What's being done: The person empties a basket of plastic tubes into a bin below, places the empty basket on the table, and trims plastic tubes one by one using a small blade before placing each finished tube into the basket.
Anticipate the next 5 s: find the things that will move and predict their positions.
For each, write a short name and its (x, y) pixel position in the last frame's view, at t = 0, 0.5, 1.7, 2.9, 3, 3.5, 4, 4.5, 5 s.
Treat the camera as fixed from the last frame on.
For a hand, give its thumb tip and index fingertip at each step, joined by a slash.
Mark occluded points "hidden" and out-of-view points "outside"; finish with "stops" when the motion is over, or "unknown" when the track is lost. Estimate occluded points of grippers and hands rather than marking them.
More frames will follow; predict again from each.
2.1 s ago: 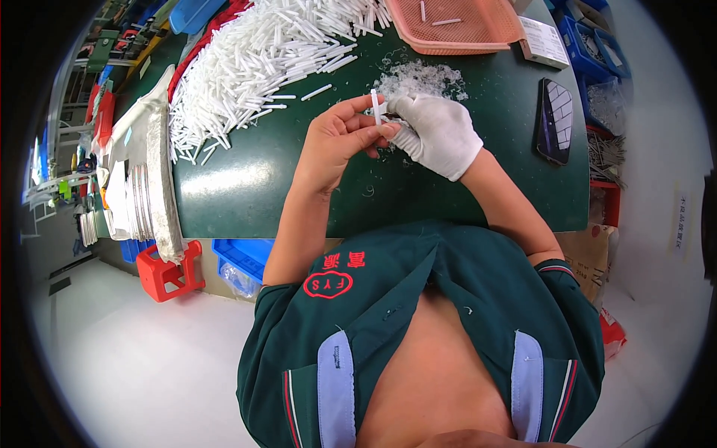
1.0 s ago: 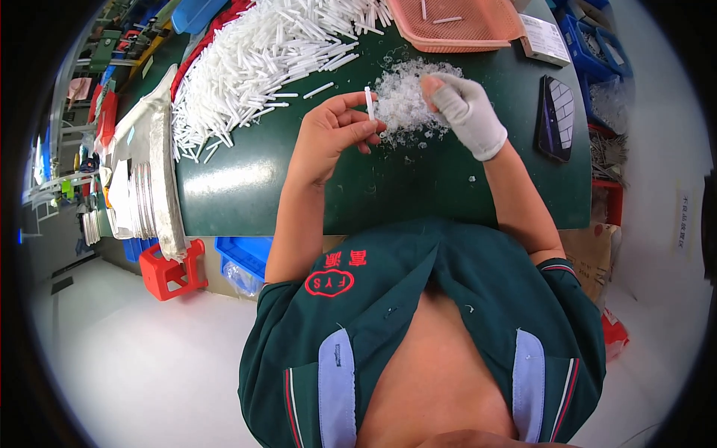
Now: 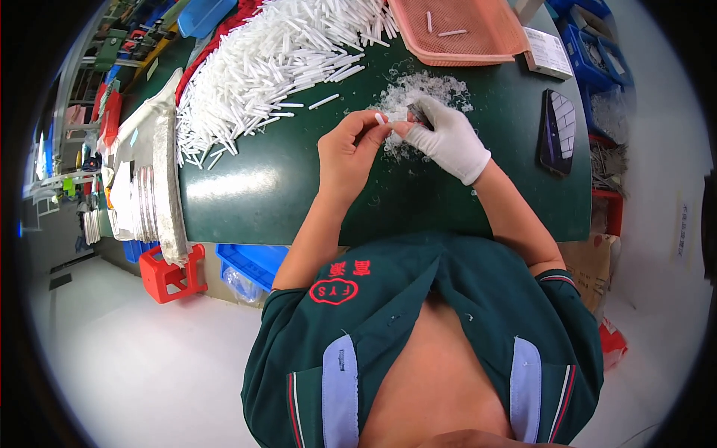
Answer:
small blade with red handle: (414, 112) (407, 124) (406, 130) (399, 133) (401, 126) (406, 124) (405, 127) (422, 116) (438, 109)
white plastic tube: (381, 120) (397, 125) (387, 127) (445, 32) stops
white plastic tube: (324, 101) (324, 101) (324, 101) (332, 99) (343, 99) (396, 128) (395, 129) (391, 130) (399, 130)
left hand: (384, 127)/(384, 119) (385, 133)/(388, 124) (386, 134)/(387, 125) (325, 104)/(330, 90) (335, 109)/(338, 98) (395, 139)/(395, 128) (387, 143)/(394, 128) (385, 141)/(381, 123) (385, 141)/(387, 129)
right hand: (395, 125)/(413, 121) (392, 132)/(410, 127) (392, 137)/(409, 134) (393, 141)/(407, 139) (393, 134)/(408, 132) (388, 136)/(410, 128) (390, 138)/(412, 133) (404, 129)/(413, 127) (406, 120)/(405, 116)

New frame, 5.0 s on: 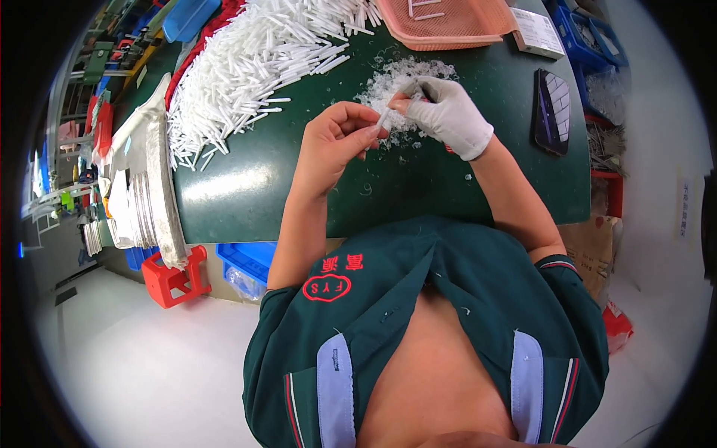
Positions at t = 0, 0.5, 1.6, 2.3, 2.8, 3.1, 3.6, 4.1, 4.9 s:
small blade with red handle: (426, 93) (434, 117) (441, 124) (401, 103) (403, 111) (402, 112) (400, 116) (401, 114) (392, 130)
white plastic tube: (384, 115) (382, 109) (407, 11) stops
white plastic tube: hidden hidden (343, 64) (360, 108) (377, 114) (382, 116) (382, 118) (377, 114) (390, 28)
left hand: (373, 128)/(375, 116) (354, 129)/(356, 114) (333, 65)/(337, 57) (361, 110)/(364, 83) (360, 116)/(354, 115) (365, 120)/(358, 118) (368, 122)/(364, 118) (362, 119)/(363, 113) (383, 28)/(373, 21)
right hand: (393, 106)/(393, 103) (401, 91)/(405, 97) (408, 72)/(411, 76) (393, 112)/(402, 107) (383, 122)/(399, 116) (382, 121)/(397, 117) (383, 122)/(400, 122) (385, 123)/(395, 122) (386, 136)/(401, 132)

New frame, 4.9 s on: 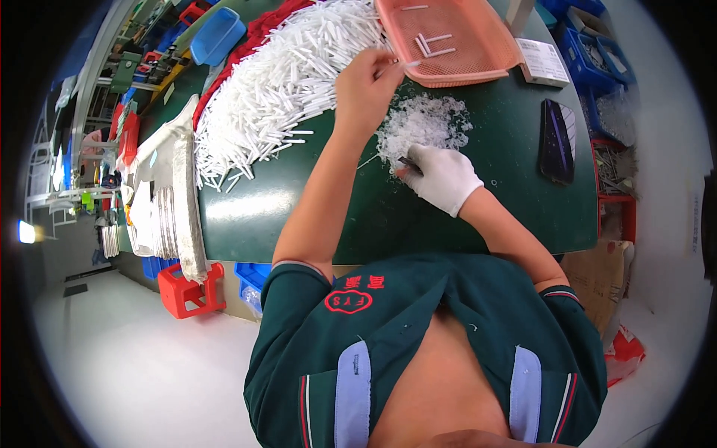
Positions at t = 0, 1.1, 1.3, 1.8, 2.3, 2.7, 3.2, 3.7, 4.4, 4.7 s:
small blade with red handle: (408, 164) (412, 161) (410, 147) (411, 152) (410, 154) (411, 159) (425, 145) (451, 170) (448, 179) (446, 178)
white plastic tube: (406, 65) (425, 58) stops
white plastic tube: hidden hidden (353, 115) (397, 157) (398, 157) (398, 160) (400, 157) (403, 145) (383, 142) (367, 136)
left hand: (399, 66)/(390, 59) (344, 106)/(344, 103) (346, 123)/(347, 114) (398, 165)/(396, 155) (400, 167)/(397, 158) (394, 167)/(394, 157) (391, 168)/(390, 156) (385, 161)/(384, 155) (372, 143)/(380, 138) (357, 135)/(365, 131)
right hand: (402, 170)/(417, 166) (403, 167)/(419, 162) (410, 154)/(420, 153) (398, 162)/(413, 155) (398, 162)/(414, 159) (397, 165)/(413, 162) (404, 159)/(414, 154) (421, 131)/(428, 139) (414, 143)/(420, 147) (410, 142)/(417, 143)

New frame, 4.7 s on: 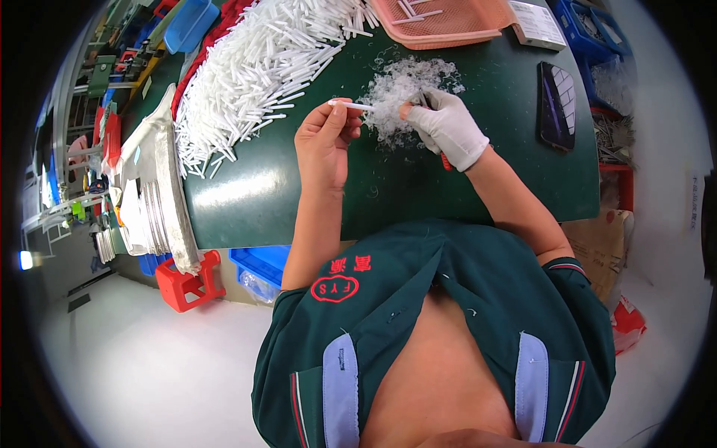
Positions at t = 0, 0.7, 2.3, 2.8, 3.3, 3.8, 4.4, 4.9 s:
small blade with red handle: (439, 146) (402, 124) (398, 122) (396, 127) (412, 116) (441, 141) (439, 148) (409, 123)
white plastic tube: (351, 105) (400, 8) hidden hidden hidden hidden hidden hidden
white plastic tube: hidden hidden (388, 125) (384, 124) (387, 130) (376, 118) (374, 96) (410, 20)
left hand: (340, 105)/(348, 100) (372, 33)/(366, 24) (380, 137)/(385, 124) (377, 139)/(381, 125) (380, 142)/(382, 128) (374, 127)/(375, 118) (358, 96)/(363, 90) (408, 28)/(397, 14)
right hand: (398, 109)/(405, 109) (396, 132)/(409, 126) (382, 132)/(409, 128) (384, 135)/(403, 131) (390, 130)/(400, 125) (405, 101)/(409, 109) (395, 117)/(402, 116) (393, 137)/(400, 135)

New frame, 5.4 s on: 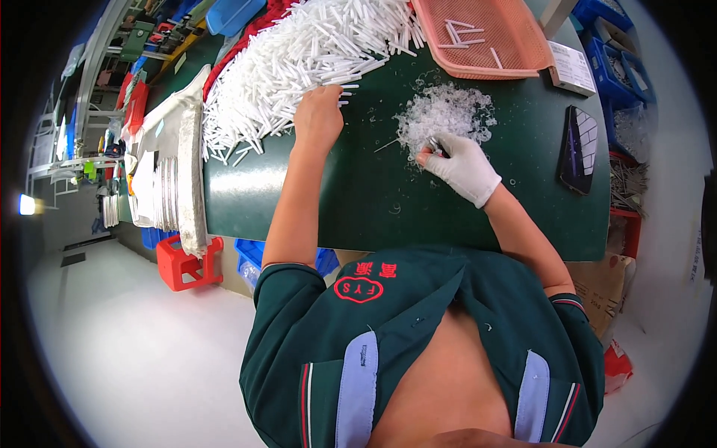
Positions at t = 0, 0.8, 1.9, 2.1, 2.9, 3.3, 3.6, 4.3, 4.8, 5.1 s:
small blade with red handle: (437, 147) (433, 142) (439, 135) (438, 136) (438, 136) (436, 139) (429, 142) (423, 159) stops
white plastic tube: hidden (374, 101) (418, 135) (419, 137) (417, 139) (416, 140) (412, 134) (455, 37) (489, 54) (489, 54)
left hand: (332, 102)/(338, 91) (373, 113)/(374, 101) (400, 138)/(393, 134) (401, 141)/(393, 134) unknown
right hand: (420, 157)/(431, 156) (421, 155)/(434, 149) (422, 143)/(433, 142) (420, 143)/(433, 144) (423, 142)/(438, 144) (422, 145)/(438, 149) (418, 147)/(427, 149) (408, 166)/(429, 166) stops

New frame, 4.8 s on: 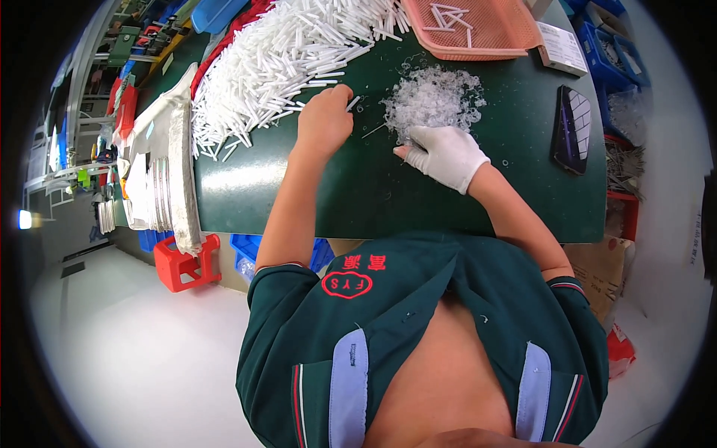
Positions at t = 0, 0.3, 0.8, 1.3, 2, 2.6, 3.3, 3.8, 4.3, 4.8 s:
small blade with red handle: (411, 143) (413, 142) (429, 120) (427, 121) (419, 125) (421, 122) (418, 125) (438, 138) (445, 145) (488, 53)
white plastic tube: (353, 103) (355, 105) (407, 119) (408, 122) (401, 121) (406, 125) (405, 123) (393, 126) (388, 117) (460, 41)
left hand: (344, 107)/(346, 93) (356, 110)/(359, 90) (388, 122)/(383, 117) (393, 128)/(388, 121) (388, 127)/(383, 121) (390, 133)/(388, 125) (390, 129)/(387, 123) (382, 131)/(376, 124) (347, 124)/(341, 116) (316, 107)/(315, 94)
right hand: (400, 149)/(419, 150) (402, 151)/(420, 149) (406, 126)/(428, 130) (408, 126)/(427, 129) (405, 135)/(411, 130) (407, 130)/(423, 126) (406, 132)/(415, 128) (405, 126)/(407, 121) (408, 112)/(415, 112) (456, 46)/(468, 37)

